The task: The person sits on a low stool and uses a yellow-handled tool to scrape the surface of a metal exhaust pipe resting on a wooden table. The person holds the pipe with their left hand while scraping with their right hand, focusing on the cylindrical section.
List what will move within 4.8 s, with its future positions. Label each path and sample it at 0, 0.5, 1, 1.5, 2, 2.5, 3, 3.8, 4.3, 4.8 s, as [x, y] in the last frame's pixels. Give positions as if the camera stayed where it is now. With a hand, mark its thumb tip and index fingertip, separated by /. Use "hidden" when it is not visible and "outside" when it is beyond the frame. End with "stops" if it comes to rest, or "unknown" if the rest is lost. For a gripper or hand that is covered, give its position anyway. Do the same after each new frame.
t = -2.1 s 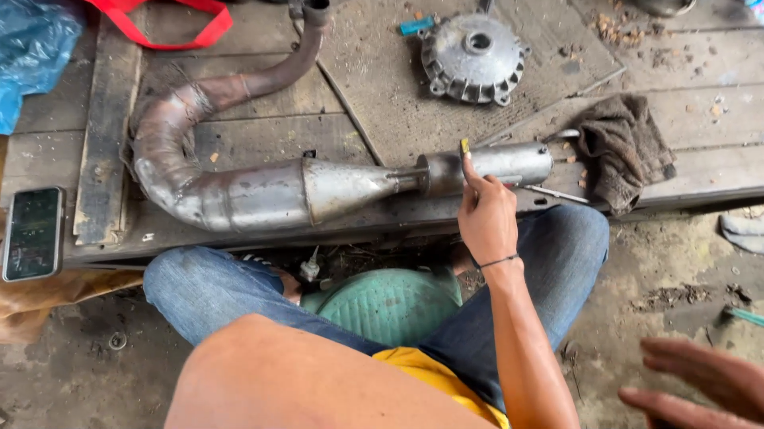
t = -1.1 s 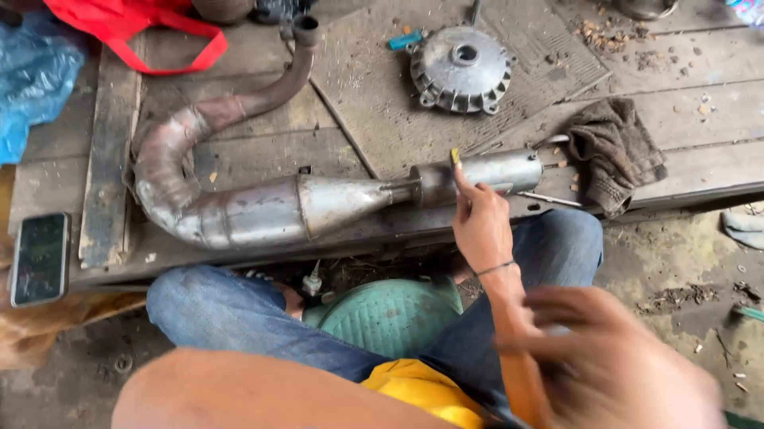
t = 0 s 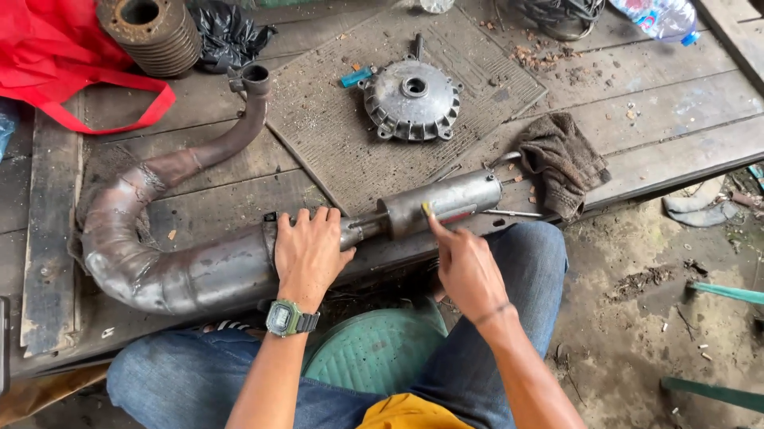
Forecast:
yellow-handled scraping tool: [427, 211] [424, 181] [425, 202] [414, 189] [408, 186] [407, 206] [410, 212] [416, 216] [408, 202] [409, 214]
right hand: [443, 245]/[428, 215] [448, 219]/[429, 199] [445, 223]/[429, 213] [438, 218]/[425, 210] [434, 218]/[420, 203] [435, 232]/[419, 221] [434, 229]/[418, 217] [438, 254]/[424, 222] stops

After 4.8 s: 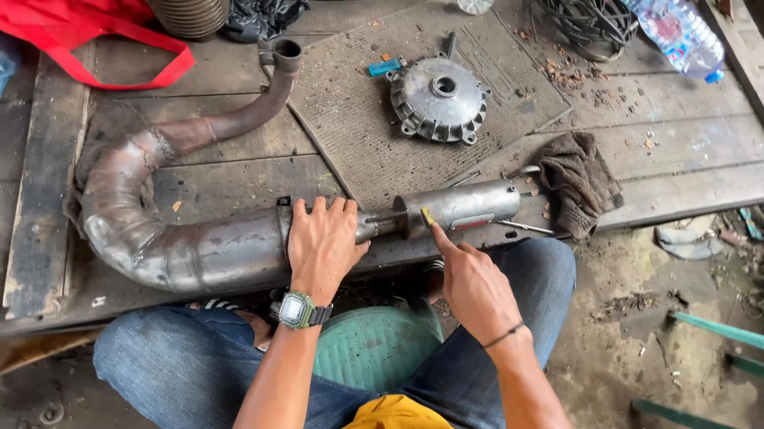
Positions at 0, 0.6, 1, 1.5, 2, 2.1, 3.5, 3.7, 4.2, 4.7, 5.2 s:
yellow-handled scraping tool: [427, 218] [427, 218] [427, 230] [438, 220] [425, 233] [427, 210] [409, 255] [416, 255] [412, 251] [424, 250] [442, 239]
right hand: [451, 260]/[436, 226] [440, 264]/[432, 225] [435, 274]/[431, 236] [442, 270]/[438, 232] [436, 276]/[429, 237] [437, 265]/[432, 223] [420, 271]/[408, 282] [423, 268]/[410, 280] [421, 267]/[409, 278] [425, 269]/[414, 276] [433, 262]/[426, 266]

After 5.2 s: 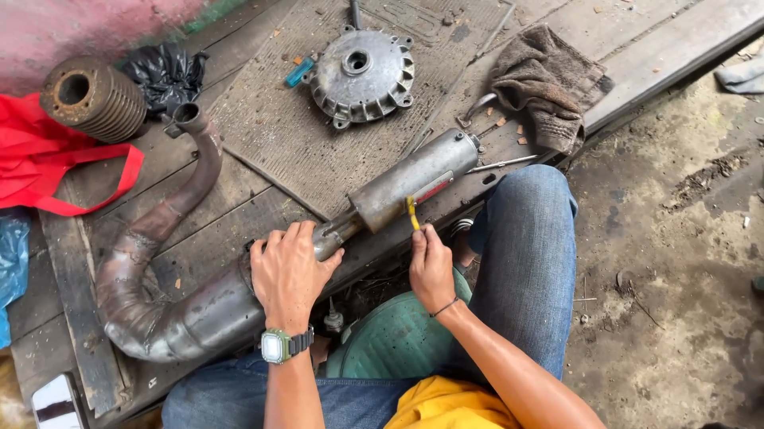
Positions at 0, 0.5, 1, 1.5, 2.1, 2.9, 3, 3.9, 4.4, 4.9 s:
yellow-handled scraping tool: [413, 214] [392, 231] [386, 231] [391, 232] [398, 234] [392, 229] [395, 235] [408, 229] [406, 225] [401, 236]
right hand: [412, 241]/[409, 246] [404, 244]/[402, 251] [398, 243]/[398, 251] [400, 247]/[400, 256] [406, 251]/[405, 265] [402, 248]/[402, 250] [404, 250]/[401, 257] [415, 245]/[413, 246] [418, 240]/[414, 252] [411, 251]/[408, 260]

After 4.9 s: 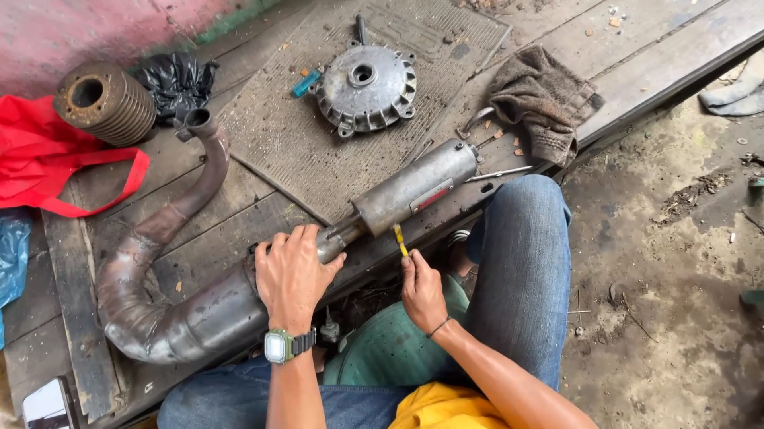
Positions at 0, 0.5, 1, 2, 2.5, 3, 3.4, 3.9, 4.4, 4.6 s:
yellow-handled scraping tool: [401, 241] [393, 235] [388, 234] [383, 234] [383, 235] [386, 250] [386, 239] [387, 250] [381, 240] [385, 241]
right hand: [411, 255]/[407, 265] [404, 249]/[404, 256] [403, 249]/[406, 256] [399, 247]/[402, 248] [399, 247]/[402, 252] [397, 261]/[399, 270] [394, 255]/[395, 264] [393, 263]/[396, 273] stops

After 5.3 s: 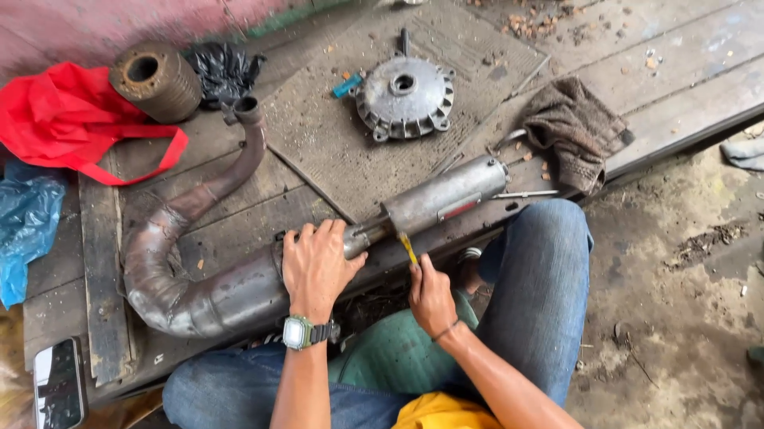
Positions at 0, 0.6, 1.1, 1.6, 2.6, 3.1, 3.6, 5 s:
yellow-handled scraping tool: [408, 249] [408, 252] [404, 256] [406, 259] [408, 250] [406, 240] [405, 245] [439, 233]
left hand: [370, 251]/[339, 232] [372, 253]/[339, 234] [370, 254]/[340, 234] [371, 251]/[340, 233] [368, 254]/[340, 233] [369, 252]/[340, 231] [370, 251]/[340, 235] [385, 259]/[350, 206]
right hand: [416, 264]/[416, 272] [414, 266]/[415, 278] [410, 270]/[410, 282] [413, 269]/[411, 279] [413, 263]/[411, 275] [411, 259]/[411, 271] [411, 262]/[410, 272] [441, 254]/[433, 267]

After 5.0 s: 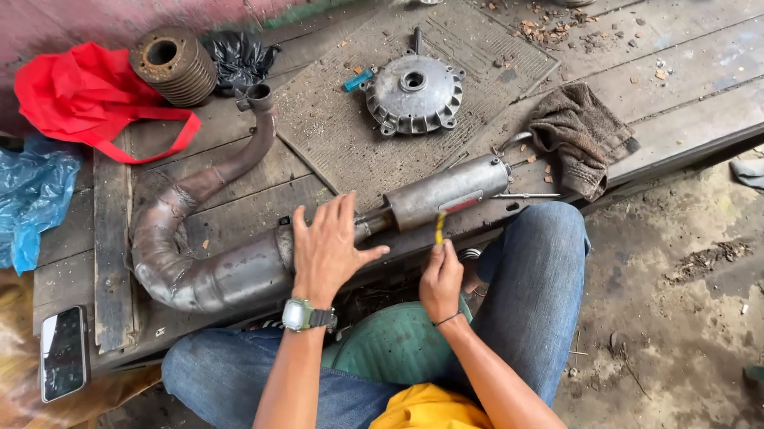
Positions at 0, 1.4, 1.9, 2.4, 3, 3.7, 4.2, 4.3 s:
yellow-handled scraping tool: [439, 228] [411, 230] [441, 213] [412, 212] [396, 200] [393, 199] [401, 206] [391, 192]
left hand: [385, 249]/[353, 194] [379, 244]/[360, 218] stops
right hand: [440, 249]/[431, 261] [418, 245]/[411, 247] [464, 244]/[447, 211] [434, 245]/[413, 217] [419, 234]/[400, 203] [420, 232]/[401, 208] [427, 235]/[404, 215] [420, 221]/[398, 204]

